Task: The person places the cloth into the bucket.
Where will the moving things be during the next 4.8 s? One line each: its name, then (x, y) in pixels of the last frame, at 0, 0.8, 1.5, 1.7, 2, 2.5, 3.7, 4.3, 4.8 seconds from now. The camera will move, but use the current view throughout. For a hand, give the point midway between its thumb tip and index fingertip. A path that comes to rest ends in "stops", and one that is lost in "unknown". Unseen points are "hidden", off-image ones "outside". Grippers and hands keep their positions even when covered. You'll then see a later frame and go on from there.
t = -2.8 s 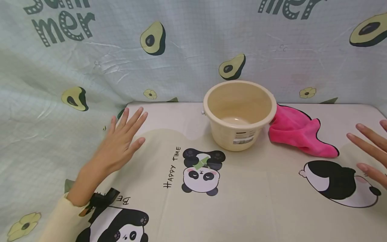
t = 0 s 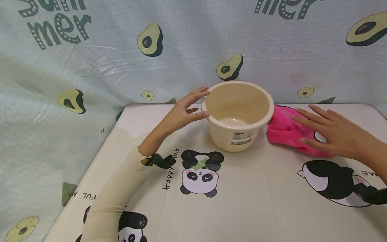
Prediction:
pink cloth: (292, 131) (292, 131) (290, 131) (290, 131) (292, 132) (297, 130) (302, 120) (304, 116) (303, 114)
right hand: (294, 130) (283, 127) (271, 128) (271, 127) (270, 123) (276, 115) (286, 112) (291, 108) (294, 109)

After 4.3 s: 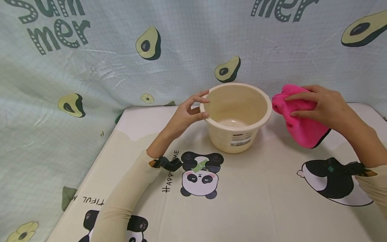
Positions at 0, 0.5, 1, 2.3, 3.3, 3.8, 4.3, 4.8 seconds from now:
pink cloth: (301, 116) (300, 115) (299, 112) (297, 92) (283, 81) (271, 72) (258, 68) (247, 81)
right hand: (289, 109) (291, 109) (292, 101) (290, 75) (276, 63) (264, 55) (253, 50) (240, 69)

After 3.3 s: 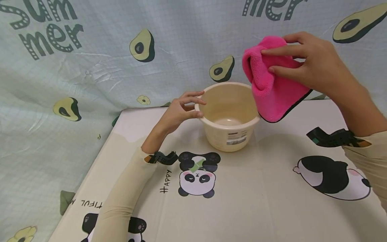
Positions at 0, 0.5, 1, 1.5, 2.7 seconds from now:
pink cloth: (275, 79) (262, 70) (250, 67) (239, 80) (238, 109)
right hand: (267, 62) (255, 54) (244, 50) (232, 68) (228, 107)

